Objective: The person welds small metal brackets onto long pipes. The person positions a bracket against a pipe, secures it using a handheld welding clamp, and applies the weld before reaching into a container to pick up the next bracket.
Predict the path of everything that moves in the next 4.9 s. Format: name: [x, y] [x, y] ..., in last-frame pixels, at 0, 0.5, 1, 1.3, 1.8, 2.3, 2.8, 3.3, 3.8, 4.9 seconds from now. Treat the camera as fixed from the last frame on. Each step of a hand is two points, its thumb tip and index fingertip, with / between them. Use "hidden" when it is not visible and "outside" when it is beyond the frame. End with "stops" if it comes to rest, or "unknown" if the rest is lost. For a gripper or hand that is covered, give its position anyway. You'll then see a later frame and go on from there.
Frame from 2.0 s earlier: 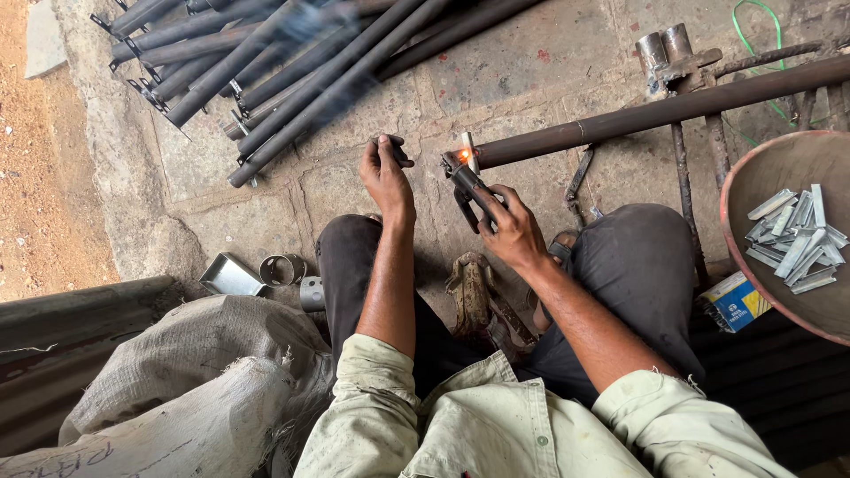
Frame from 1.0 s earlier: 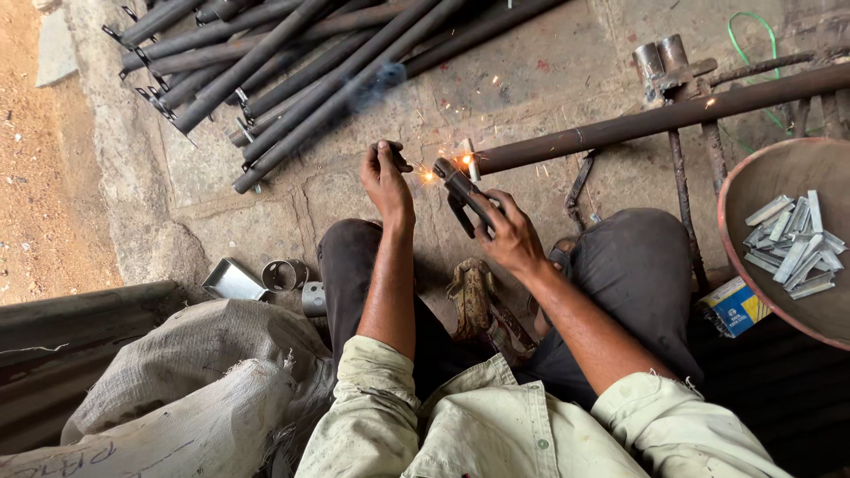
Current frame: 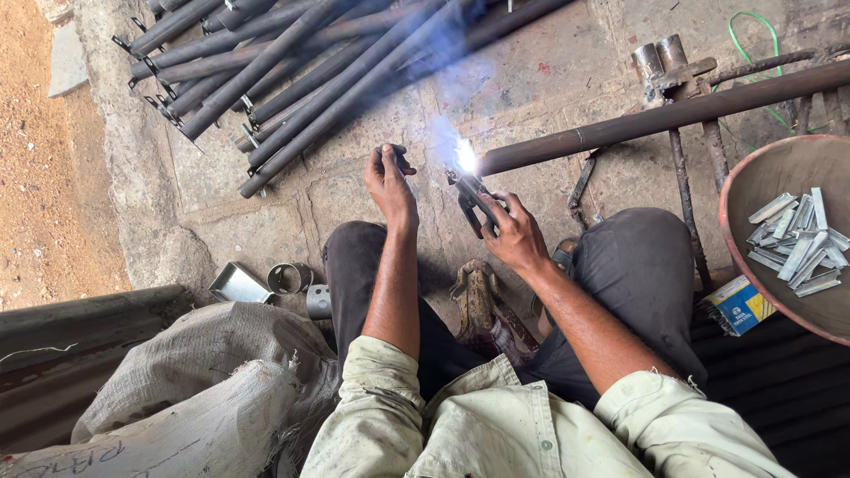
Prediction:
black welding electrode holder: [471, 195] [475, 197] [470, 195] [472, 194] [474, 195] [480, 192] [478, 191] [472, 195] [474, 195] [607, 170]
right hand: [486, 227]/[483, 193] [486, 225]/[485, 192] [485, 229]/[480, 198] [484, 229]/[480, 196] [487, 229]/[483, 195] [490, 221]/[493, 192] [491, 215]/[495, 188] [487, 223]/[482, 198] [487, 226]/[485, 195] [622, 175]/[605, 177]

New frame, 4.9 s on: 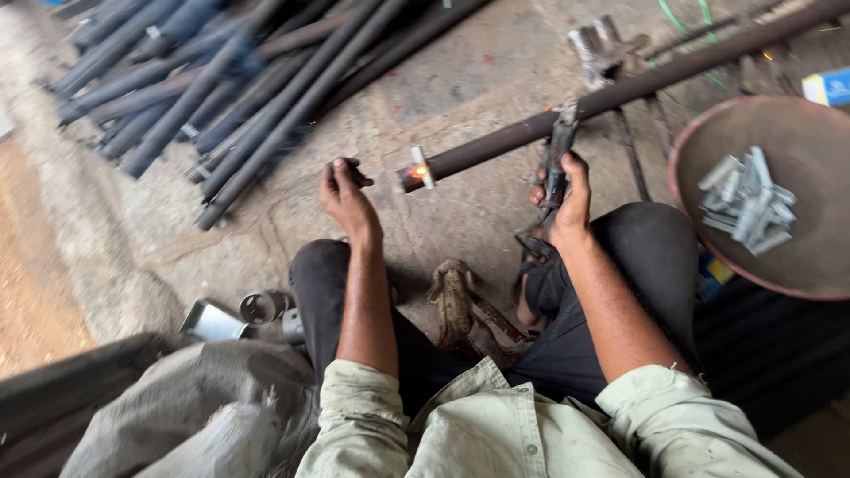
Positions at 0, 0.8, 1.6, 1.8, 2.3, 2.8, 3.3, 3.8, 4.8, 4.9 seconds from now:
black welding electrode holder: [558, 153] [611, 154] [597, 147] [594, 140] [586, 124] [562, 124] [559, 129] [559, 133] [578, 114] [594, 107]
small dark welding glass: [353, 173] [502, 256] [496, 248] [494, 246] [500, 247] hidden hidden hidden hidden hidden
left hand: [336, 159]/[355, 163] [510, 267]/[508, 258] [500, 259]/[497, 249] [500, 258]/[499, 248] [508, 262]/[504, 254] [504, 261]/[505, 257] stops
right hand: [573, 156]/[558, 160] [593, 171]/[599, 166] [578, 167]/[600, 156] [576, 163]/[597, 153] [571, 155]/[585, 128] [549, 153]/[568, 117] [547, 159]/[566, 121] [544, 155]/[560, 120] [566, 141]/[588, 108] [580, 128]/[604, 98]

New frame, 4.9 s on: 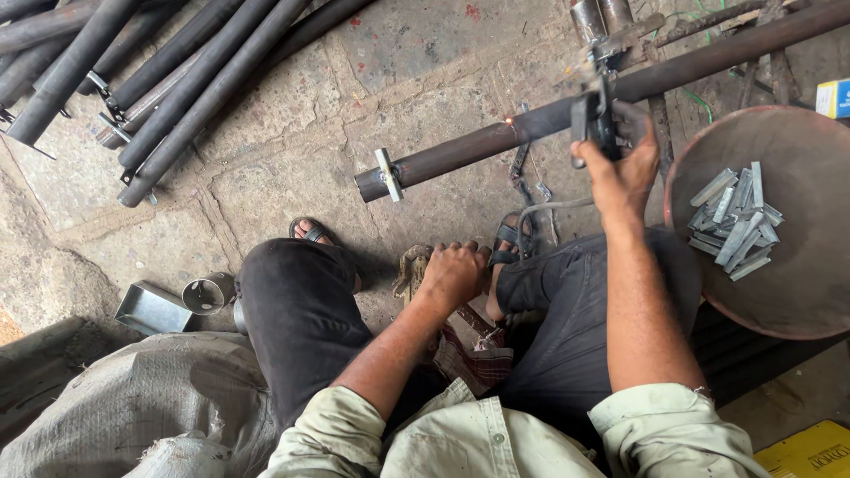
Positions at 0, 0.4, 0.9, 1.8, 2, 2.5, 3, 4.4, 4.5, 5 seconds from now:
black welding electrode holder: [598, 117] [643, 115] [646, 113] [638, 104] [637, 106] [638, 104] [644, 106] [646, 115] stops
small dark welding glass: hidden [469, 251] [458, 261] [448, 259] [451, 260] [450, 262] [449, 258] [472, 257] [475, 255] [474, 245]
left hand: [479, 268]/[478, 261] [478, 264]/[471, 260] [467, 273]/[461, 264] [457, 271]/[453, 260] [459, 273]/[454, 258] [459, 272]/[454, 260] [457, 271]/[452, 260] [486, 267]/[477, 261] [488, 265]/[481, 256] [488, 256]/[482, 239]
right hand: [579, 142]/[611, 106] [683, 119]/[642, 110] [675, 111]/[628, 118] [660, 103]/[627, 109] [660, 103]/[624, 111] [659, 104]/[621, 111] [666, 104]/[633, 110] [674, 116]/[637, 119] stops

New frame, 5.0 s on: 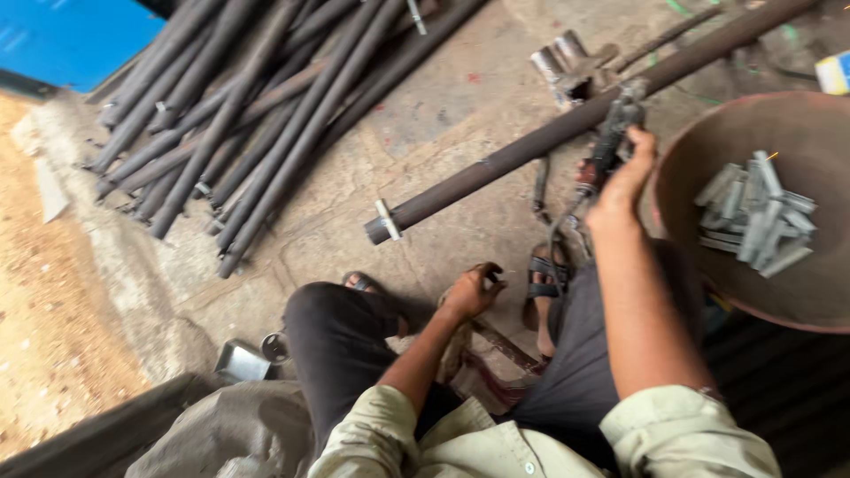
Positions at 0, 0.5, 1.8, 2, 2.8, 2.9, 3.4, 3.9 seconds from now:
black welding electrode holder: [614, 133] [588, 139] [601, 142] [602, 142] [611, 134] [611, 133] [604, 138] [554, 144]
small dark welding glass: [491, 275] [474, 280] [485, 288] [484, 286] [491, 299] [492, 301] [497, 298] [503, 287]
left hand: [505, 283]/[500, 269] [484, 292]/[480, 284] [495, 300]/[489, 291] [491, 300]/[487, 289] [500, 307]/[499, 301] [500, 306]/[498, 301] [504, 306]/[506, 298] [513, 294]/[513, 287]
right hand: [638, 129]/[609, 138] [604, 128]/[580, 144] [627, 133]/[599, 140] [628, 134]/[602, 138] [638, 127]/[607, 136] [638, 127]/[608, 134] [627, 127]/[593, 141] [534, 167]/[570, 129]

